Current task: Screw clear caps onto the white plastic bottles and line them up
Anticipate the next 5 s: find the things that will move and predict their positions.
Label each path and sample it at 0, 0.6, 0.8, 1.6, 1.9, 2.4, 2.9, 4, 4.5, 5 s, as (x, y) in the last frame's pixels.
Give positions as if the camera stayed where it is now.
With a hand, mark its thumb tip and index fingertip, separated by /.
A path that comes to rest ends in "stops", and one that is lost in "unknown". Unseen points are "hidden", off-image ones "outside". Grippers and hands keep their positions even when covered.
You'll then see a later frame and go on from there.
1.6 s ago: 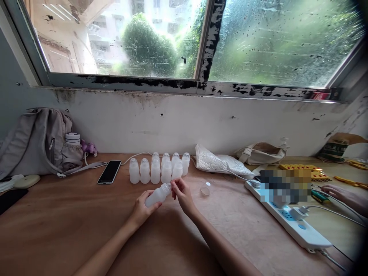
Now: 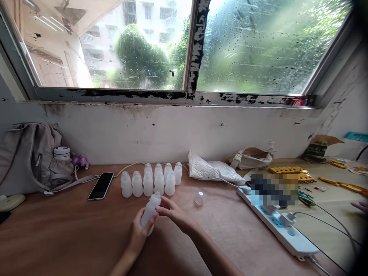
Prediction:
white plastic bottle: (150, 212) (156, 223) (159, 242) (160, 236) (152, 230) (156, 229) (158, 227) (164, 245) (164, 250) (163, 251)
clear plastic cap: (199, 199) (199, 199) (199, 199) (199, 199) (201, 197) (186, 200) (174, 214) (183, 238) (182, 242) (180, 243)
left hand: (154, 214)/(153, 210) (160, 231)/(158, 224) (164, 235)/(166, 236) (164, 247)/(161, 230) (159, 238)/(154, 229) (159, 238)/(155, 222) (157, 236)/(154, 216) (163, 259)/(165, 232) (164, 264)/(167, 235) (162, 264)/(164, 236)
right hand: (158, 208)/(153, 201) (172, 221)/(168, 206) (170, 223)/(166, 212) (171, 225)/(166, 216) (196, 201)/(197, 195) (187, 205)/(188, 196) (174, 219)/(171, 207) (177, 211)/(172, 233) (175, 213)/(172, 236) (171, 217)/(170, 236)

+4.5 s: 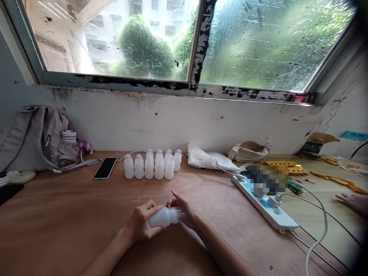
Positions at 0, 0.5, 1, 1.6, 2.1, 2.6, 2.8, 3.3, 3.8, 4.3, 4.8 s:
white plastic bottle: (163, 218) (162, 219) (153, 222) (153, 196) (154, 202) (152, 197) (142, 155) (142, 146) (138, 157) (139, 161) (141, 161)
clear plastic cap: (179, 215) (177, 216) (169, 220) (164, 185) (154, 190) (150, 181) (139, 139) (139, 135) (138, 147) (139, 151) (140, 151)
white plastic bottle: (139, 167) (139, 167) (139, 167) (139, 167) (139, 167) (139, 167) (139, 167) (139, 167) (140, 190) (142, 189) (139, 190)
left hand: (162, 228)/(166, 206) (160, 229)/(164, 208) (152, 231)/(157, 208) (149, 205)/(148, 196) (157, 211)/(151, 192) (156, 180)/(153, 175) (144, 140)/(141, 138) (142, 132)/(139, 132) (141, 146)/(139, 144) (142, 151)/(141, 148) (142, 151)/(142, 149)
right hand: (174, 190)/(170, 208) (170, 193)/(168, 208) (160, 200)/(162, 212) (169, 194)/(163, 193) (166, 201)/(161, 190) (169, 198)/(166, 192) (169, 198)/(166, 193) (172, 194)/(170, 190) (146, 200)/(147, 186) (149, 199)/(149, 190) (151, 202)/(147, 190)

